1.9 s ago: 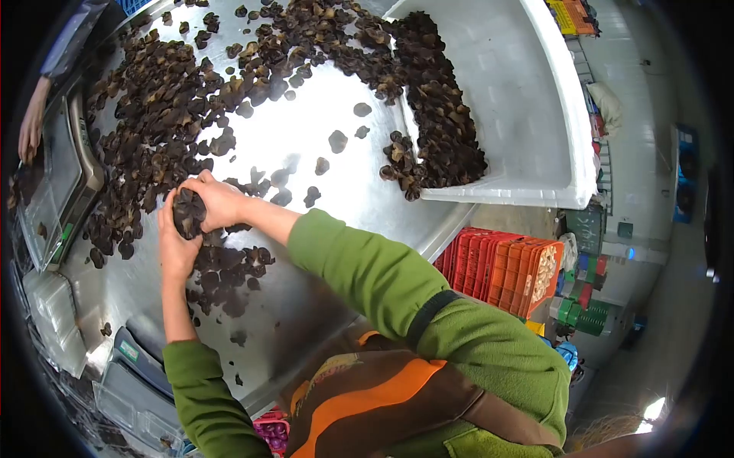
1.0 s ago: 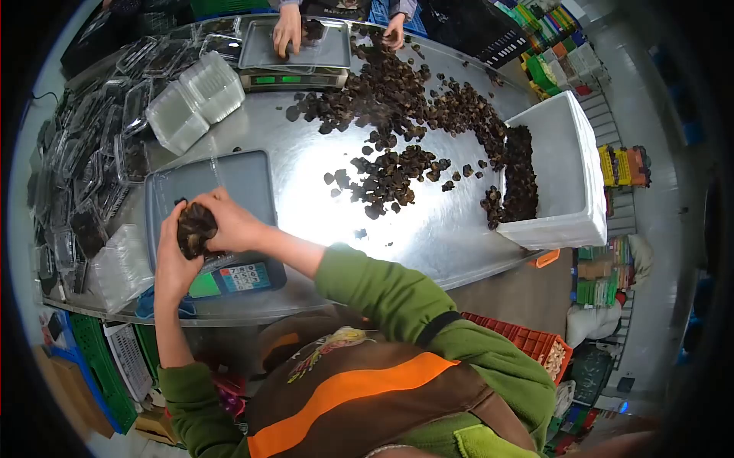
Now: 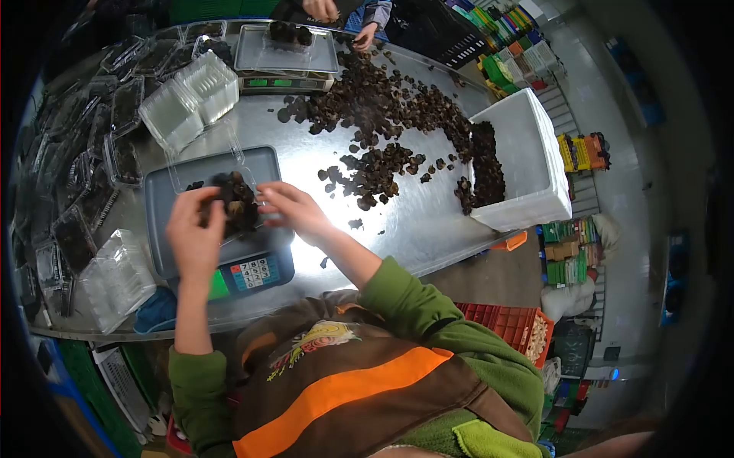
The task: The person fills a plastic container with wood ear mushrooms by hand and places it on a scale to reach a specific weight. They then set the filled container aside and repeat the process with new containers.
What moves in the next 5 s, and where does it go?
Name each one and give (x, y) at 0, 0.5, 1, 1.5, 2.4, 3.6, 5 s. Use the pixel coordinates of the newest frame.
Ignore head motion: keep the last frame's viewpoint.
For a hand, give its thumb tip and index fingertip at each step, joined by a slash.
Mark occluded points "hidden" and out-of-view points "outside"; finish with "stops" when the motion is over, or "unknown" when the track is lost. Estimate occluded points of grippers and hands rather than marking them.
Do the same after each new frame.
clear plastic clamshell container: (216, 195) (216, 195) (216, 195) (221, 193) (217, 206) (217, 213) (63, 239)
left hand: (217, 206)/(216, 194) (329, 265)/(332, 251) (283, 246)/(277, 228) (236, 222)/(198, 180) (149, 184)/(163, 179) (217, 258)/(223, 265) (105, 258)/(101, 257)
right hand: (268, 196)/(259, 191) (348, 203)/(333, 209) (366, 174)/(353, 177) (264, 145)/(262, 145) (263, 182)/(261, 178) (258, 196)/(258, 204) (300, 229)/(297, 227)

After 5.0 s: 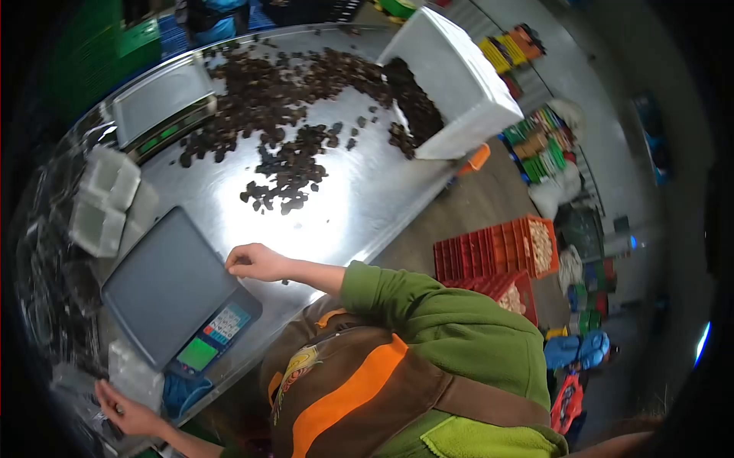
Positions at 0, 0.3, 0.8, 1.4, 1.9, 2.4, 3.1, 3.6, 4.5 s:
handful of wood ear mushrooms: hidden hidden hidden hidden (276, 126) (292, 158) (163, 291) stops
left hand: (107, 384)/(105, 384) (199, 312)/(191, 306) (248, 175)/(230, 164) (234, 142)/(214, 116) (277, 141)/(266, 111) (299, 169)/(282, 141) (177, 306)/(143, 277) (150, 308)/(135, 287) (172, 311)/(115, 282)
right hand: (233, 272)/(231, 269) (279, 246)/(277, 237) (316, 149)/(319, 135) (299, 114)/(291, 85) (281, 139)/(271, 117) (292, 173)/(281, 153) (177, 291)/(147, 267) (170, 250)/(156, 234) (234, 224)/(232, 216)

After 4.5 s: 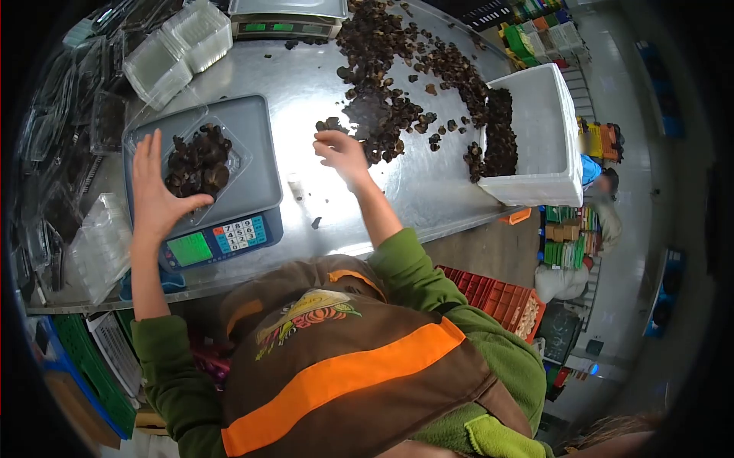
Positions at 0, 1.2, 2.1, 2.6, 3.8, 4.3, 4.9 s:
clear plastic clamshell container: (195, 160) (195, 160) (207, 169) (208, 166) hidden hidden hidden
clear plastic clamshell container: hidden hidden hidden hidden (99, 248) (65, 148) (170, 168)
left hand: (200, 195)/(155, 131) (206, 201)/(158, 157) (162, 199)/(156, 183) (195, 217)/(199, 220) (120, 240)/(113, 243) (112, 198)/(108, 190) (320, 189)/(320, 160)
right hand: (313, 146)/(312, 138) (210, 127)/(214, 123) (253, 131)/(251, 131) (250, 156)/(253, 158) (249, 196)/(248, 183) (270, 216)/(268, 206) (363, 215)/(373, 198)

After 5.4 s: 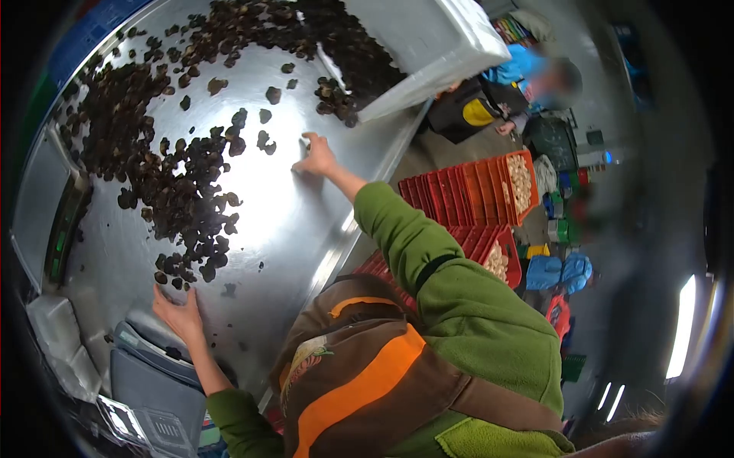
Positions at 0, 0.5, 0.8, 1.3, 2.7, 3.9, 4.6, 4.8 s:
handful of wood ear mushrooms: hidden (179, 210) (210, 233) (208, 241) (153, 439) (161, 426) stops
left hand: (189, 291)/(153, 284) (188, 226)/(155, 198) (213, 244)/(187, 213) (224, 309)/(177, 290) (172, 455)/(135, 455) outside (154, 452)/(137, 453) (155, 457)/outside
right hand: (293, 169)/(303, 136) (203, 211)/(171, 181) (225, 233)/(192, 206) (275, 180)/(244, 150) (169, 451)/(134, 442) (203, 336)/(194, 313) (231, 263)/(257, 224) (227, 259)/(230, 241)

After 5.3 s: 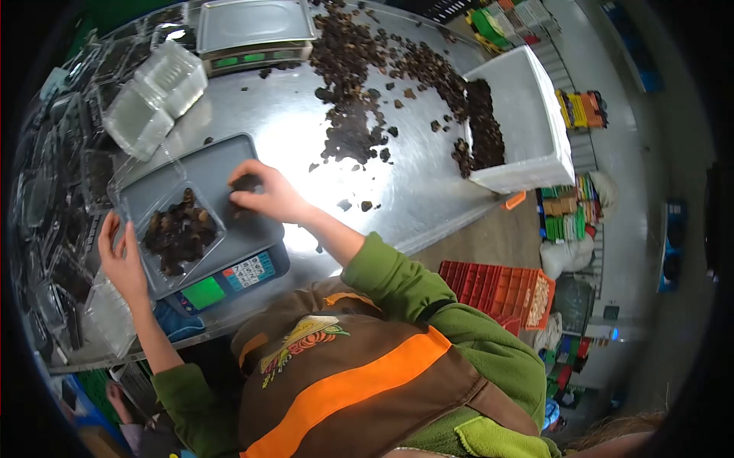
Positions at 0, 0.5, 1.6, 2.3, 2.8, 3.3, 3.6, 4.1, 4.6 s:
clear plastic clamshell container: (172, 227) (172, 227) (184, 235) (183, 230) (175, 226) hidden hidden hidden hidden
clear plastic clamshell container: hidden hidden hidden hidden hidden hidden (114, 306) (114, 309) (144, 215)
left hand: (125, 226)/(110, 214) (113, 234)/(101, 226) (138, 253)/(131, 236) (168, 278)/(166, 274) (146, 273)/(155, 276) (40, 267)/(39, 250) (127, 277)/(124, 277) (122, 294)/(119, 301) (191, 270)/(189, 258)
right hand: (239, 195)/(237, 182) (219, 189)/(216, 176) (240, 209)/(237, 206) (226, 228)/(230, 233) (217, 228)/(222, 233) (234, 259)/(232, 249) (261, 258)/(259, 251) (252, 273)/(249, 261) (258, 284)/(253, 270)

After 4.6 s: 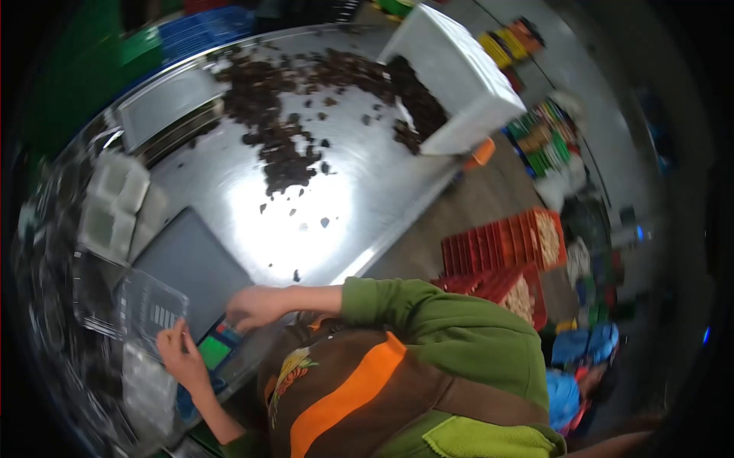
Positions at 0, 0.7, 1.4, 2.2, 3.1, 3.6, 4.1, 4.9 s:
clear plastic clamshell container: (135, 303) (155, 299) stops
handful of wood ear mushrooms: hidden hidden hidden (291, 127) (298, 136) (295, 143) (173, 308) (171, 297)
left hand: (182, 334)/(177, 325) (275, 210)/(258, 184) (272, 158)/(247, 136) (288, 147)/(268, 120) (303, 147)/(290, 120) (295, 159)/(283, 126) (190, 320)/(153, 294) (174, 324)/(155, 314)
right hand: (242, 328)/(236, 317) (309, 212)/(315, 187) (281, 87)/(284, 79) (308, 127)/(293, 113) (308, 147)/(295, 127) (303, 160)/(288, 128) (197, 317)/(161, 282) (195, 296)/(180, 276)

